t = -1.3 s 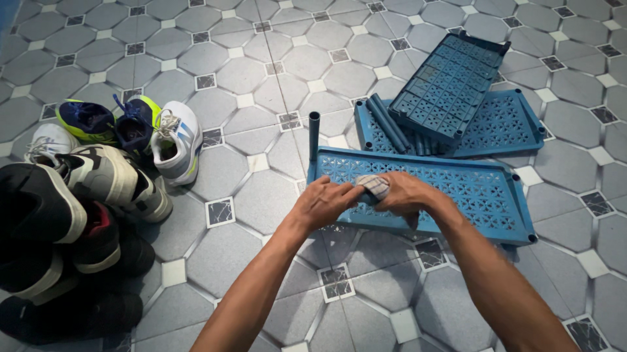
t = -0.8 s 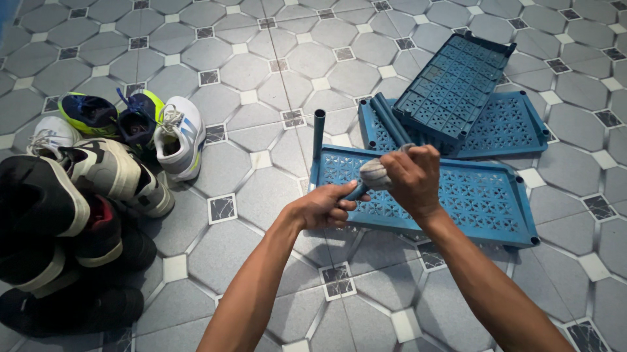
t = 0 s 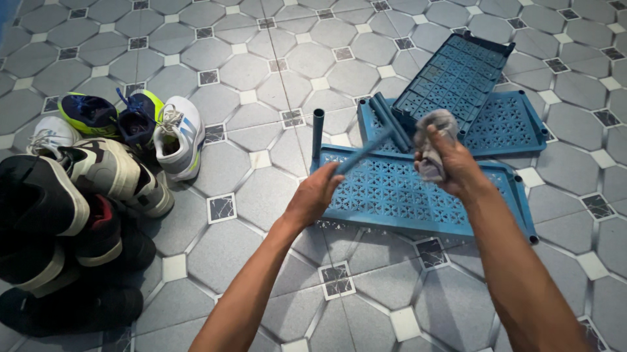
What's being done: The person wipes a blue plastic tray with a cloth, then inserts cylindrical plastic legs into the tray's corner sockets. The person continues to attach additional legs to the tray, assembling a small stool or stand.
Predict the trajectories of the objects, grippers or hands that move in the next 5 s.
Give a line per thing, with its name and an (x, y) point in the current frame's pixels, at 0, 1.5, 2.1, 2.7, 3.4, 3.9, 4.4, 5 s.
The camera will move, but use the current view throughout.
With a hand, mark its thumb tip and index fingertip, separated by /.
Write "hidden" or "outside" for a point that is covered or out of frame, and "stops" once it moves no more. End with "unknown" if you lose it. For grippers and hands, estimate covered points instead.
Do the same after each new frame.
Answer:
striped cloth: (434, 143) (358, 191) (349, 158) (371, 176) (414, 186) stops
blue plastic tube leg: (361, 154) (338, 161) (330, 149) (314, 154) (322, 176) (319, 190) (314, 195) (313, 192)
left hand: (342, 176)/(341, 165) (315, 124)/(334, 144) (288, 103)/(308, 121) (271, 98)/(281, 113) (335, 150)/(340, 153) (298, 212)/(293, 195) (313, 225)/(303, 198) (317, 212)/(311, 194)
right hand: (426, 130)/(420, 133) (351, 188)/(338, 190) (349, 174)/(358, 150) (375, 197)/(369, 173) (330, 205)/(333, 178) (311, 200)/(314, 190) (309, 204)/(313, 196) (308, 207)/(307, 199)

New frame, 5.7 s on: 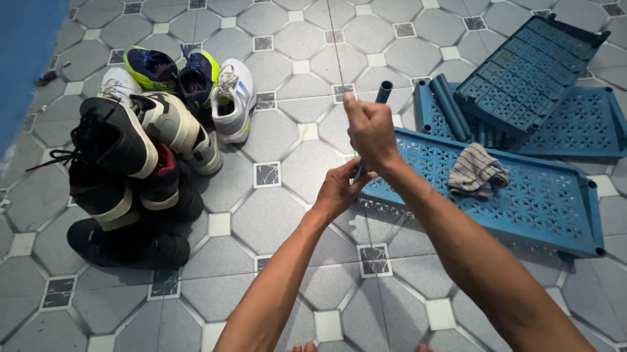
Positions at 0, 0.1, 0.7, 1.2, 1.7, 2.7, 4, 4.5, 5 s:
striped cloth: (477, 171) (477, 171) (477, 171) (477, 171) (477, 171) (477, 171) (477, 171) (422, 160) (408, 163)
blue perforated plastic tray: (478, 194) (478, 194) (478, 194) (478, 194) (478, 194) (478, 194) (478, 194) (425, 176) (426, 177)
blue plastic tube leg: (360, 170) (362, 168) (363, 170) (361, 171) (360, 170) (359, 174) (358, 166) (305, 150) (308, 129)
left hand: (376, 177)/(371, 167) (375, 179)/(370, 171) (374, 180)/(368, 174) (373, 180)/(370, 173) (372, 181)/(366, 175) (372, 179)/(369, 170) (369, 173)/(367, 166) (311, 148)/(307, 143) (354, 149)/(331, 125)
right hand: (350, 91)/(360, 126) (350, 85)/(362, 121) (360, 78)/(374, 116) (349, 84)/(366, 121) (357, 90)/(370, 128) (340, 115)/(360, 146) (382, 85)/(379, 96) (424, 165)/(446, 142) (407, 181)/(426, 150)

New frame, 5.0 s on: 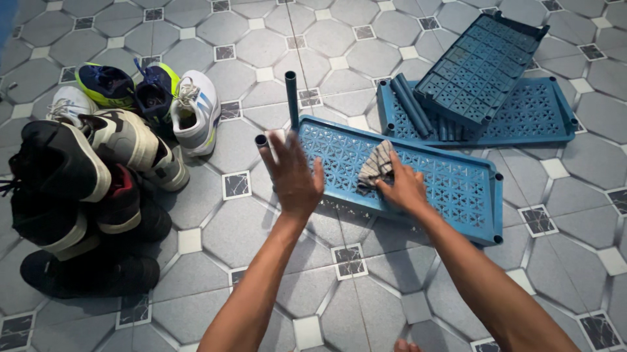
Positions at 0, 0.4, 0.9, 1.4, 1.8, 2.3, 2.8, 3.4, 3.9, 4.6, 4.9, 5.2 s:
striped cloth: (376, 165) (379, 168) (377, 166) (380, 157) (378, 152) (368, 148) (364, 150) (367, 146) stops
blue perforated plastic tray: (394, 178) (382, 181) (377, 173) (381, 162) (382, 154) (372, 149) (372, 154) (383, 148) stops
blue plastic tube leg: (416, 102) (416, 102) (416, 102) (414, 95) (413, 97) (411, 95) (483, 106) (523, 179) (505, 190) (482, 192) (486, 194) (489, 195)
left hand: (317, 157)/(287, 136) (377, 206)/(364, 162) (380, 215)/(374, 163) (376, 223)/(379, 159) (374, 219)/(376, 158) (359, 214)/(366, 152) (346, 204)/(355, 154) (408, 184)/(403, 150) (454, 189)/(468, 179) (490, 200)/(495, 188) (486, 201)/(496, 193) (489, 202)/(502, 198)
right hand: (377, 183)/(393, 151) (383, 180)/(389, 155) (404, 145)/(401, 145) (422, 135)/(430, 123) (413, 132)/(423, 129) (420, 122)/(419, 130) (468, 138)/(458, 138) (471, 200)/(470, 192) (467, 209)/(470, 205) (460, 212)/(463, 211) (456, 210)/(465, 202) (460, 215)/(464, 207)

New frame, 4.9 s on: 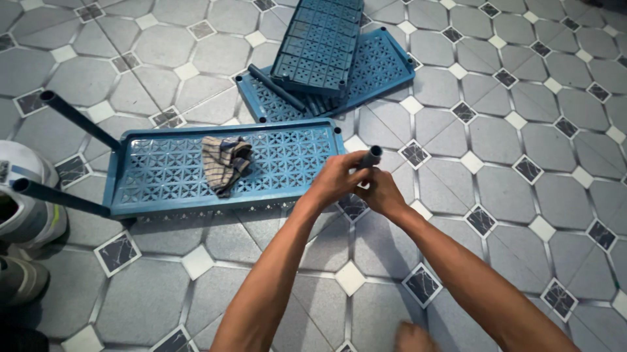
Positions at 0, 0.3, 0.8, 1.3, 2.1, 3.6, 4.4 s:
left hand: (367, 172)/(373, 161) (369, 173)/(378, 165) (376, 177)/(380, 169) (375, 175)/(379, 167) (375, 177)/(380, 168) (377, 177)/(380, 169) (380, 175)/(385, 167)
right hand: (350, 187)/(355, 176) (355, 189)/(357, 180) (378, 127)/(368, 130) (346, 83)/(349, 75) (339, 92)/(339, 92) (366, 95)/(385, 128) (416, 74)/(428, 117)

